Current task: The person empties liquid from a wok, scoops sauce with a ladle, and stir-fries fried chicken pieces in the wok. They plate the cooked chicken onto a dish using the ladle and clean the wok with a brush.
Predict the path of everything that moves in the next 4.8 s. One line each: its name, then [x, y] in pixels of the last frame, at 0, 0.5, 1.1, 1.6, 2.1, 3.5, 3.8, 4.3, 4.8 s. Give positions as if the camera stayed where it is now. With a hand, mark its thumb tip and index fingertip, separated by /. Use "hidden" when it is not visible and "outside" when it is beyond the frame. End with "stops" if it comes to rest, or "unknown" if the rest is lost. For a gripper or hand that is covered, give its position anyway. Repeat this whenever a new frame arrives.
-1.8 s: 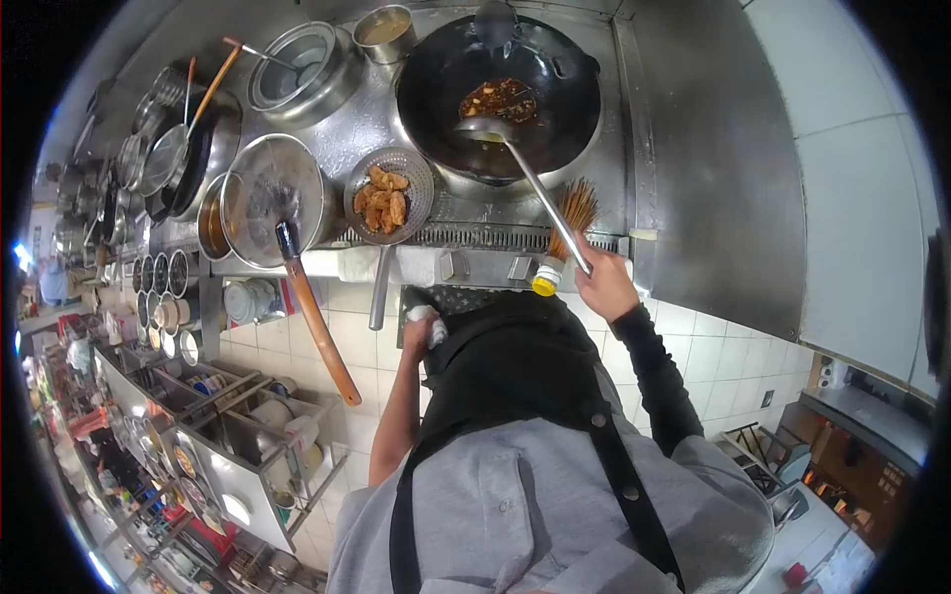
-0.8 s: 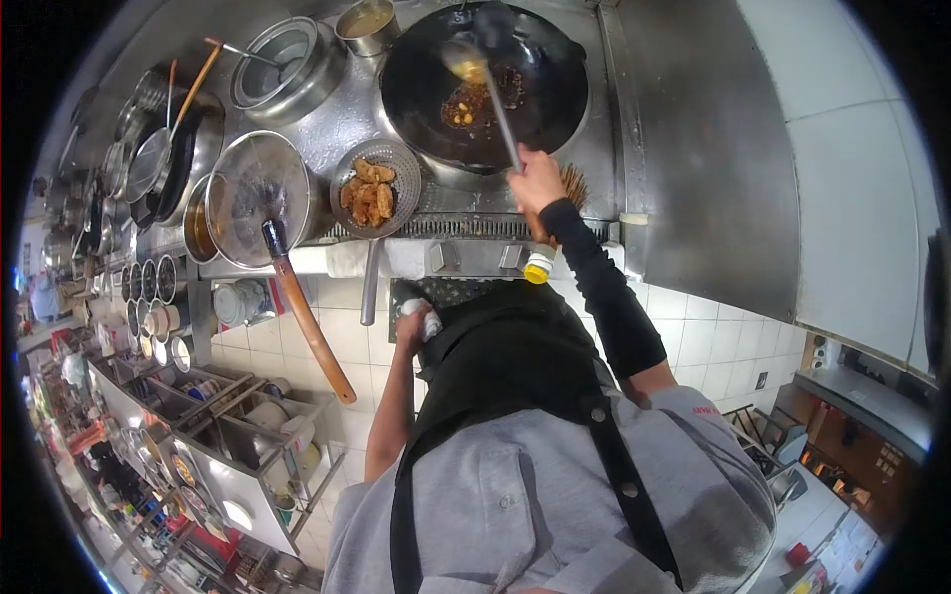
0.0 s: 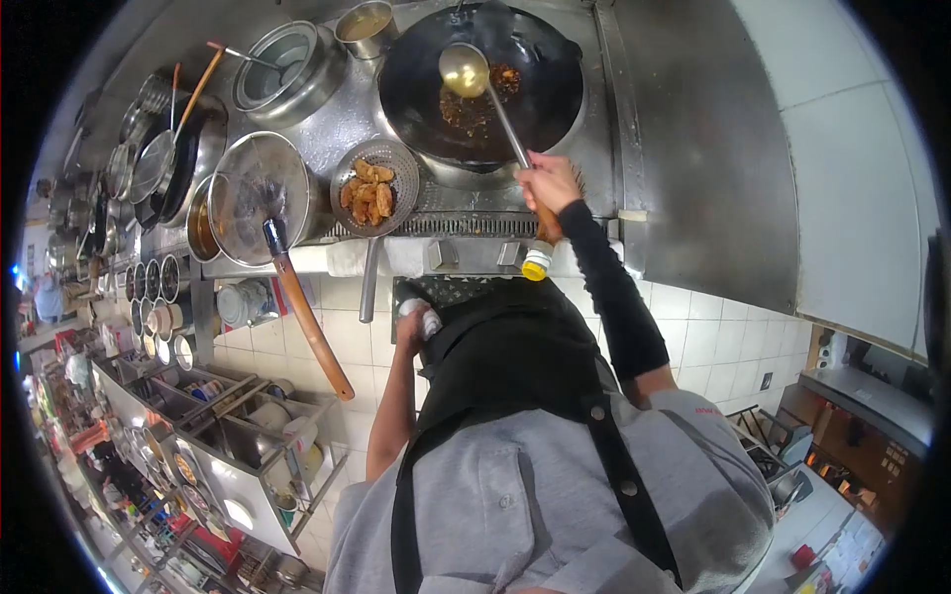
long steel ladle with wooden grip: [511, 137] [522, 130] [538, 162] [532, 156] [527, 171] [514, 143] [523, 189] [535, 136] [579, 163]
perforated steel skimmer: [374, 189] [374, 189] [374, 189] [373, 193] [374, 204] [369, 175] [367, 171] [378, 156] [399, 103]
white cloth: [423, 316] [423, 317] [386, 314] [369, 290] [381, 307] [367, 337] [367, 333] [365, 310] [402, 216]
fried chicken pieces: [367, 193] [367, 193] [367, 193] [368, 202] [368, 206] [357, 172] [361, 169] [374, 152] [420, 104]
left hand: [427, 306]/[427, 309] [429, 311]/[427, 312] [392, 303]/[389, 303] [364, 267]/[386, 271] [371, 289]/[389, 287] [357, 320]/[374, 305] [355, 311]/[372, 299] [353, 289]/[373, 281] [401, 195]/[413, 191]
right hand: [523, 177]/[521, 173] [526, 173]/[525, 167] [556, 213]/[555, 186] [550, 201]/[550, 175] [563, 230]/[558, 193] [533, 200]/[533, 173] [557, 244]/[554, 210] [550, 190]/[547, 170] [586, 233]/[588, 200]

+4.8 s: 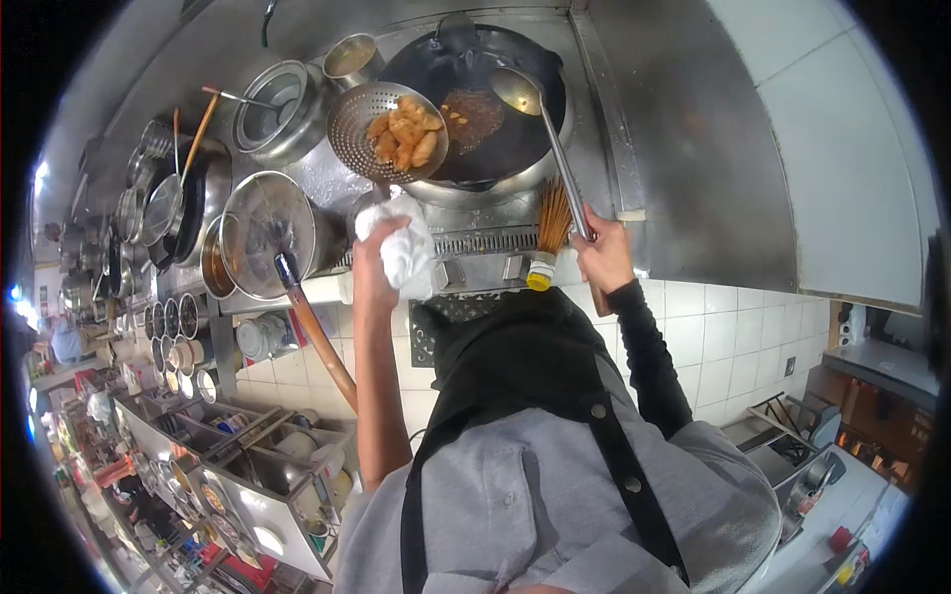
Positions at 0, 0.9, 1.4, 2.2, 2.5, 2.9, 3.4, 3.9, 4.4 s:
black wok: [473, 104] [473, 104] [473, 104] [470, 110] [469, 140] [465, 122] [466, 121] [463, 121] [467, 130]
long steel ladle with wooden grip: [565, 171] [550, 170] [525, 148] [541, 198] [528, 192] [528, 205] [538, 220] [558, 235] [554, 218]
perforated steel skimmer: [388, 134] [360, 198] [377, 229] stops
white cloth: [400, 241] [384, 315] [386, 315] [482, 197] [475, 265] [473, 213] [477, 204] [478, 205] [475, 238]
fried chicken pieces: [404, 134] [468, 107] [453, 119] [480, 115] [452, 83] [460, 130] [460, 143] [454, 140] [458, 124]
left hand: [397, 221]/[407, 215] [369, 301]/[387, 291] [393, 306]/[391, 294] [474, 178]/[484, 178] [469, 238]/[479, 238] [465, 194]/[473, 196] [466, 186]/[476, 189] [468, 188]/[476, 189] [466, 221]/[473, 220]
right hand: [579, 238]/[579, 205] [576, 236]/[575, 197] [570, 210]/[561, 171] [581, 261]/[577, 226] [558, 266]/[561, 223] [562, 261]/[557, 226] [591, 277]/[574, 241] [602, 296]/[596, 280] [602, 284]/[587, 251]

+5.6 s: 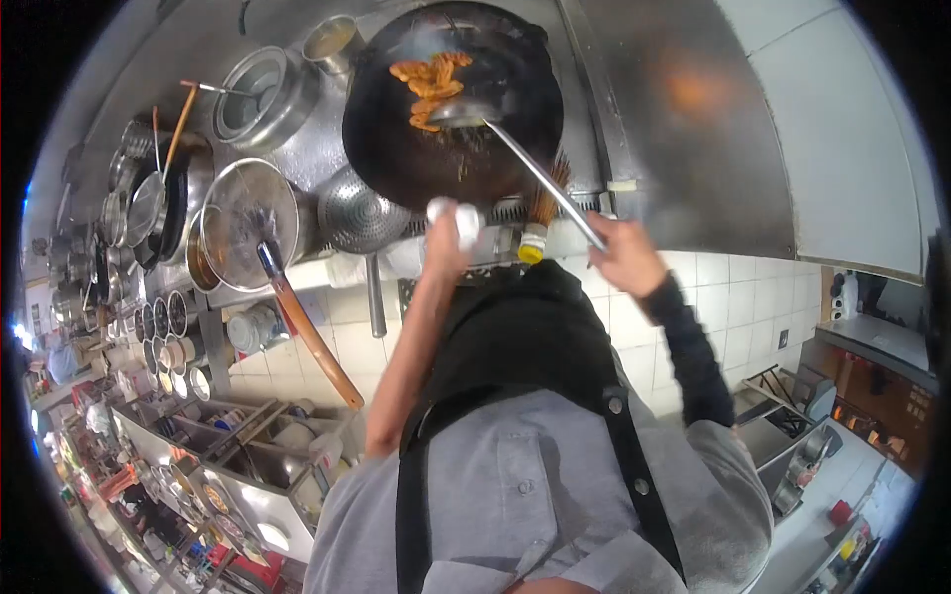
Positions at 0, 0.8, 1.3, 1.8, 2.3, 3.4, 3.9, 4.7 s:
black wok: [453, 108] [450, 89] [452, 94] [458, 113] [456, 89] [451, 98] [457, 137] [460, 151]
long steel ladle with wooden grip: [542, 178] [535, 179] [556, 192] [540, 160] [547, 170] [547, 202] [541, 185] [480, 197]
white cloth: [462, 221] [464, 178] [465, 187] [467, 234] [467, 172] [468, 194] [467, 247] [430, 265]
fried chicken pieces: [431, 85] [446, 103] [451, 103] [435, 84] [453, 92] [450, 114] [444, 91] [452, 169]
left hand: [453, 205]/[462, 206] [452, 157]/[461, 160] [452, 172]/[463, 175] [454, 210]/[462, 208] [453, 151]/[463, 153] [454, 178]/[464, 179] [462, 226]/[473, 225] [433, 246]/[436, 246]
right hand: [594, 247]/[580, 213] [595, 236]/[583, 213] [619, 263]/[605, 237] [586, 243]/[588, 204] [599, 225]/[586, 185] [605, 267]/[603, 249] [586, 270]/[586, 233] [513, 228]/[486, 224]

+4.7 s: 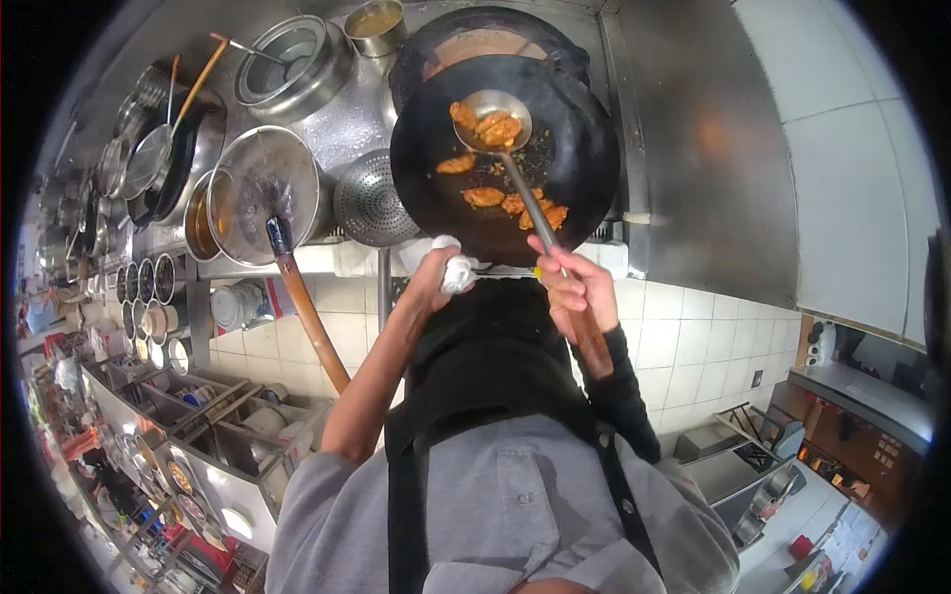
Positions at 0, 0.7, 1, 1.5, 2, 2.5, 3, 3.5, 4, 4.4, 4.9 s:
black wok: [504, 160] [355, 193] [228, 408] [303, 542] [322, 550] [274, 561] [291, 565] [298, 570] [306, 567] [303, 576] [323, 571]
long steel ladle with wooden grip: [535, 212] [447, 253] [298, 358] [323, 525] [322, 549] [224, 547] [207, 522] [213, 523] [209, 528] [241, 552] [276, 552]
white cloth: [455, 269] [390, 360] [367, 477] [367, 528] [371, 539] [306, 544] [304, 544] [306, 547] [315, 541] [305, 551] [317, 545]
fried chicken pieces: [501, 178] [356, 194] [239, 366] [323, 551] [324, 560] [250, 562] [275, 558] [282, 564] [290, 561] [291, 568] [319, 560]
left hand: [461, 250]/[463, 251] [398, 338]/[405, 327] [351, 472]/[349, 464] [361, 528]/[364, 530] [364, 542]/[363, 539] [303, 548]/[302, 545] [303, 548]/[302, 544] [306, 550]/[306, 548] [316, 547]/[315, 543] [307, 555]/[305, 553] [321, 551]/[319, 548]
right hand: [562, 248]/[536, 240] [525, 349]/[513, 312] [415, 402]/[369, 377] [337, 523]/[340, 515] [311, 537]/[324, 537] [217, 537]/[227, 537] [208, 514]/[210, 513] [214, 513]/[216, 514] [208, 519]/[212, 518] [230, 540]/[235, 539] [256, 545]/[264, 542]

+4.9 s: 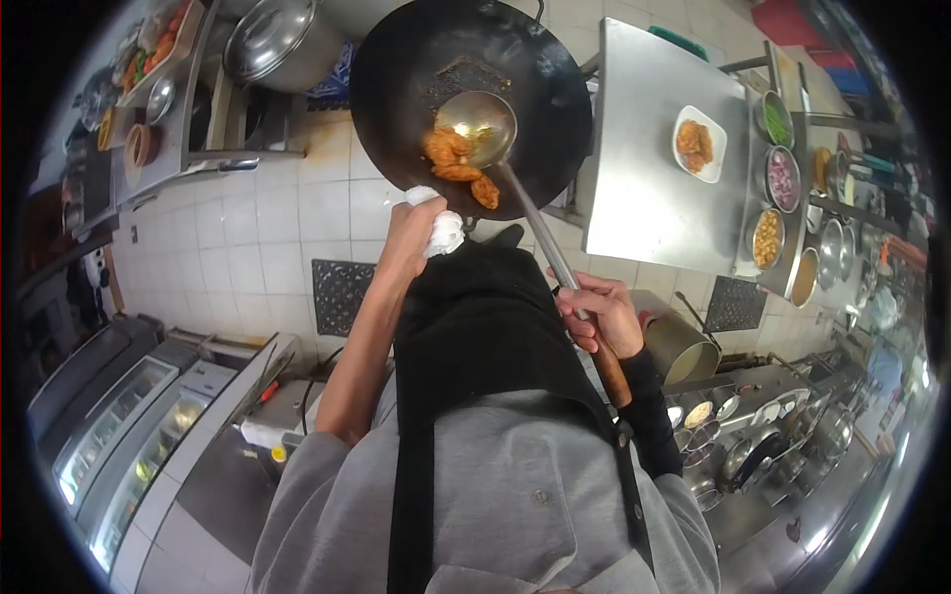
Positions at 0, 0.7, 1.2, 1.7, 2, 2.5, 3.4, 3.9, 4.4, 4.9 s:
black wok: [471, 108] [541, 92] [534, 96] [525, 90] [508, 93] [477, 114] [554, 96] [534, 95] [532, 86] [528, 94]
long steel ladle with wooden grip: [541, 233] [709, 241] [723, 245] [698, 226] [622, 193] [522, 249] [731, 251] [733, 249] [633, 184] [572, 211]
white cloth: [441, 227] [455, 220] [447, 219] [458, 214] [455, 221] [437, 230] [458, 206] [449, 210] [468, 213] [465, 216]
fried chicken pieces: [458, 163] [538, 98] [528, 99] [525, 101] [516, 102] [410, 150] [700, 146] stops
left hand: [440, 203]/[445, 208] [465, 196]/[471, 203] [456, 191]/[460, 195] [464, 184]/[468, 192] [456, 194]/[460, 200] [440, 202]/[444, 210] [470, 180]/[477, 187] [460, 184]/[462, 189] [474, 188]/[478, 193] [469, 190]/[474, 194]
right hand: [567, 292]/[551, 277] [689, 315]/[684, 286] [695, 285]/[701, 270] [686, 300]/[679, 269] [614, 259]/[616, 236] [562, 311]/[537, 292] [702, 292]/[703, 274] [703, 285]/[704, 271] [624, 252]/[625, 227] [602, 276]/[578, 253]

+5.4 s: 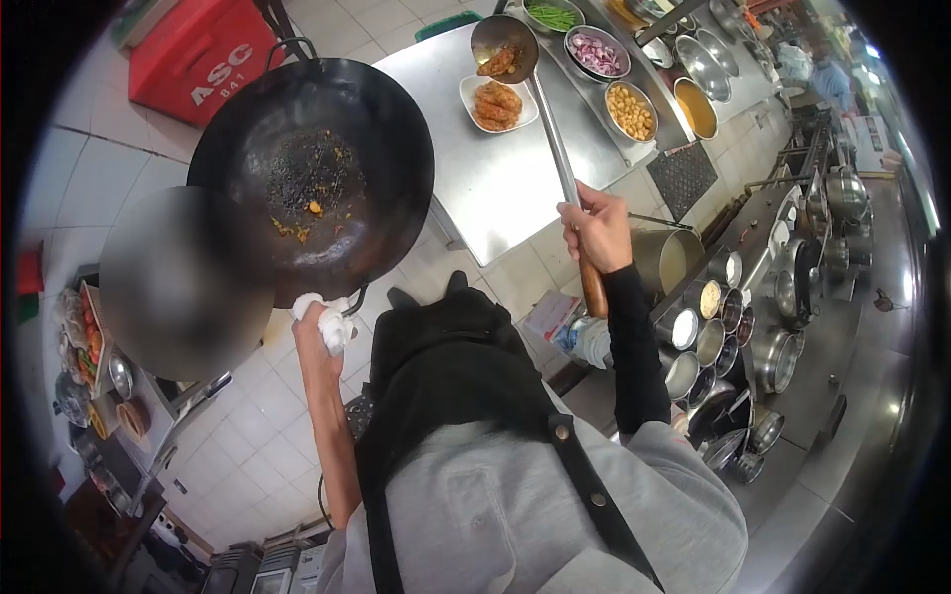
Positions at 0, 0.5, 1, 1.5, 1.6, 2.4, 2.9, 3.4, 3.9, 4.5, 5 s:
black wok: [311, 183] [313, 191] [310, 157] [323, 143] [305, 168] [268, 213] [291, 211] [278, 199] [289, 213] [296, 135] [337, 58]
long steel ladle with wooden grip: [559, 151] [575, 158] [456, 187] [445, 214] [406, 261] [369, 267] [369, 232] [338, 271] [350, 244] [333, 236] [567, 158]
white cloth: [331, 325] [334, 329] [349, 303] [352, 286] [349, 295] [329, 313] [325, 326] [334, 304] [320, 328] [304, 267] [331, 186]
left hand: [323, 304]/[329, 300] [324, 309]/[331, 306] [340, 287]/[344, 286] [342, 270]/[347, 270] [335, 278]/[341, 281] [312, 301]/[317, 301] [310, 309]/[318, 310] [323, 294]/[328, 295] [306, 311]/[313, 313] [293, 246]/[298, 244] [323, 167]/[325, 169]
right hand: [562, 206]/[556, 194] [577, 220]/[573, 206] [513, 280]/[508, 250] [478, 290]/[475, 280] [448, 321]/[439, 315] [409, 311]/[406, 311] [404, 276]/[398, 280] [365, 312]/[357, 310] [394, 290]/[378, 290] [407, 301]/[375, 288] [595, 240]/[592, 204]

